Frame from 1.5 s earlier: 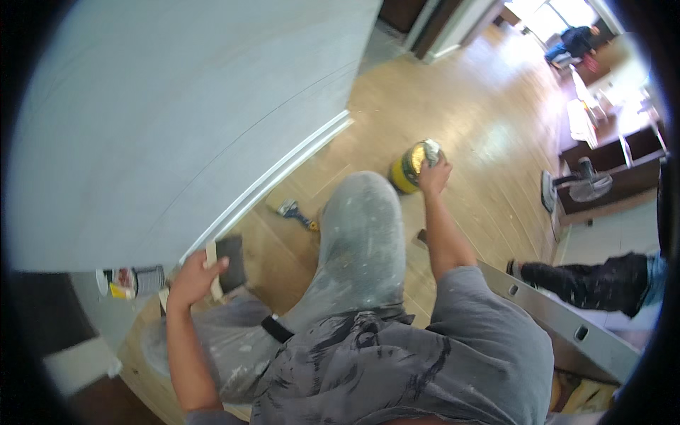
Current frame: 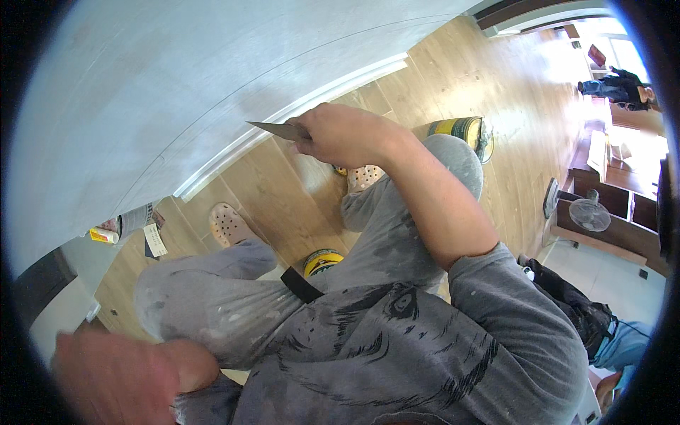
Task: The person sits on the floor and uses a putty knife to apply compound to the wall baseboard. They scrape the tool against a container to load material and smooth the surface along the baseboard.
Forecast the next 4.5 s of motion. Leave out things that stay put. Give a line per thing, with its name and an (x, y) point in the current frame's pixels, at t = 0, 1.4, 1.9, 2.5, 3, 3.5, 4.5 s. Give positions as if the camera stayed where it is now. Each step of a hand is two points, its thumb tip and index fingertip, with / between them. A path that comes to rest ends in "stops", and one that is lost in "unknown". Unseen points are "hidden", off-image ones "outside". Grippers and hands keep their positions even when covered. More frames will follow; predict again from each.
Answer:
dark steel putty knife with cream grip: (280, 131) (303, 154) (285, 157) (315, 149) (314, 149) (311, 132) (386, 29)
right hand: (298, 149)/(299, 138) (317, 179)/(327, 163) (305, 180)/(311, 163) (321, 171)/(332, 154) (323, 168)/(333, 151) (317, 158)/(334, 141) (359, 65)/(352, 32)

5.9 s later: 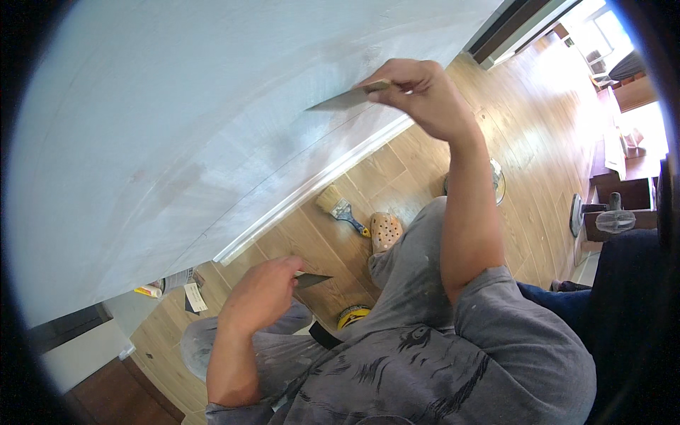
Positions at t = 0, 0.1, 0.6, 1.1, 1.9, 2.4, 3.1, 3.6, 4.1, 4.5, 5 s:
dark steel putty knife with cream grip: (348, 98) (361, 84) (359, 87) (419, 47) (384, 46) (299, 107) (244, 147) (235, 151) (238, 148) (240, 145) (242, 142)
dark steel putty knife with cream grip: (309, 280) (306, 277) (308, 277) (306, 274) (302, 273) (298, 245) (111, 275) (106, 308) stops
left hand: (291, 282)/(295, 275) (290, 278)/(292, 269) (292, 278)/(292, 268) (286, 274)/(290, 263) (290, 274)/(288, 258) (278, 246)/(273, 236) (101, 290)/(94, 278) (102, 314)/(95, 306) (98, 311)/(93, 309) (99, 307)/(95, 307) (98, 306)/(92, 303)
right hand: (371, 97)/(361, 88) (382, 83)/(372, 74) (377, 89)/(373, 80) (431, 51)/(429, 38) (388, 48)/(385, 40) (300, 110)/(295, 98) (243, 148)/(233, 130) (236, 153)/(231, 137) (238, 152)/(236, 138) (241, 147)/(240, 135) (243, 146)/(243, 134)

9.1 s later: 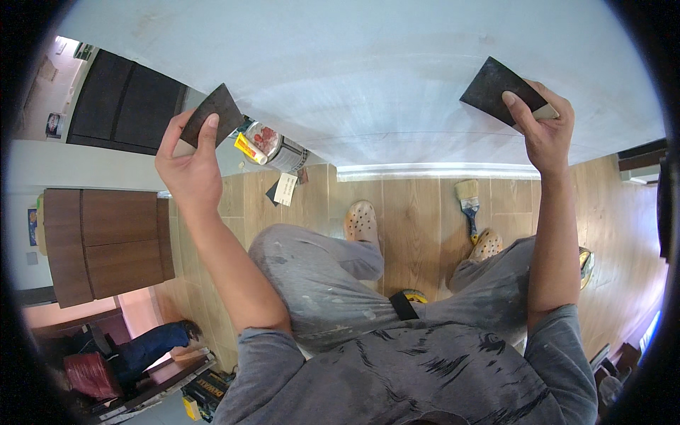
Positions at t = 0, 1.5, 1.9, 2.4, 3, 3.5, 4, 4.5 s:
dark steel putty knife with cream grip: (503, 93) (503, 93) (502, 95) (502, 94) (471, 235) (497, 269) (471, 276) (390, 280)
dark steel putty knife with cream grip: (210, 120) (236, 123) (229, 133) (227, 136) (386, 232) (416, 297) (374, 298) (363, 243)
left hand: (215, 115)/(205, 114) (228, 114)/(221, 109) (222, 128)/(214, 119) (219, 126)/(214, 124) (369, 213)/(376, 215) (420, 273)/(422, 280) (366, 272)/(385, 269) (360, 279)/(368, 263)
right hand: (505, 94)/(505, 87) (507, 93)/(507, 86) (505, 94)/(503, 86) (504, 96)/(504, 89) (477, 242)/(468, 219) (498, 272)/(498, 258) (481, 273)/(475, 258) (447, 294)/(425, 278)

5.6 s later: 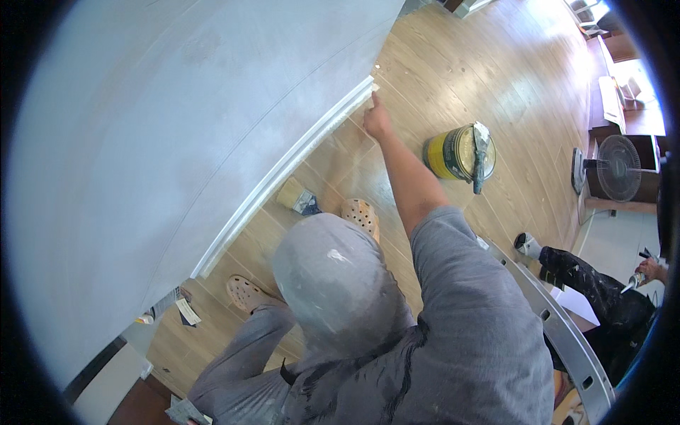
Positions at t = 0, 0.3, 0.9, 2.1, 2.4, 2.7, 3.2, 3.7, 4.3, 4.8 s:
dark steel putty knife with cream grip: hidden hidden hidden (193, 390) (199, 404) (196, 405) outside (168, 424) outside outside
dark steel putty knife with cream grip: hidden hidden hidden hidden (192, 389) (185, 388) (184, 424) (151, 403) hidden hidden
paintbrush with blue and yellow handle: (304, 201) (304, 201) (304, 201) (304, 201) (304, 201) (304, 201) (314, 210) (324, 220) (329, 230) (329, 230)
left hand: (194, 420)/(185, 412) outside/(186, 422) (200, 423)/(193, 417) (196, 399)/(183, 395) (200, 408)/(197, 406) (196, 411)/(191, 405) outside outside/(159, 424) outside outside
right hand: (367, 112)/(373, 95) (367, 98)/(376, 76) (337, 125)/(355, 96) (425, 147)/(423, 157) (464, 169)/(445, 171) (419, 183)/(407, 183) (303, 212)/(304, 201) (355, 228)/(348, 222) (316, 176)/(311, 162) (334, 194)/(339, 191)

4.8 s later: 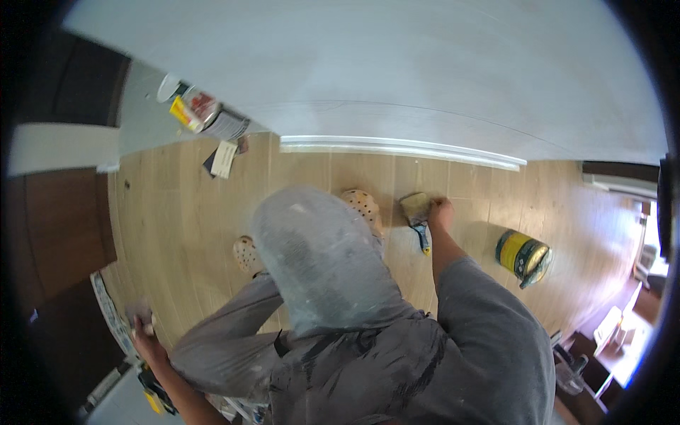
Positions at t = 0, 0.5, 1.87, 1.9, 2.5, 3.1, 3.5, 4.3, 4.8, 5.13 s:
dark steel putty knife with cream grip: (139, 316) (134, 280) (151, 247) (151, 246) (154, 243) (159, 240) (160, 237) (175, 220) stops
left hand: (137, 320)/(138, 312) (127, 283)/(127, 276) (136, 236)/(131, 223) (137, 236)/(132, 223) (143, 233)/(136, 223) (150, 230)/(141, 223) (154, 229)/(143, 222) (161, 207)/(161, 201) (163, 213)/(158, 210) (166, 211)/(159, 208)
right hand: (431, 200)/(434, 201) (427, 176)/(428, 180) (153, 185)/(148, 177) (153, 186)/(147, 178) (155, 193)/(147, 187) (164, 188)/(160, 184) (163, 185)/(172, 187) (177, 163)/(180, 162) (174, 168)/(182, 171) (173, 167)/(186, 169)

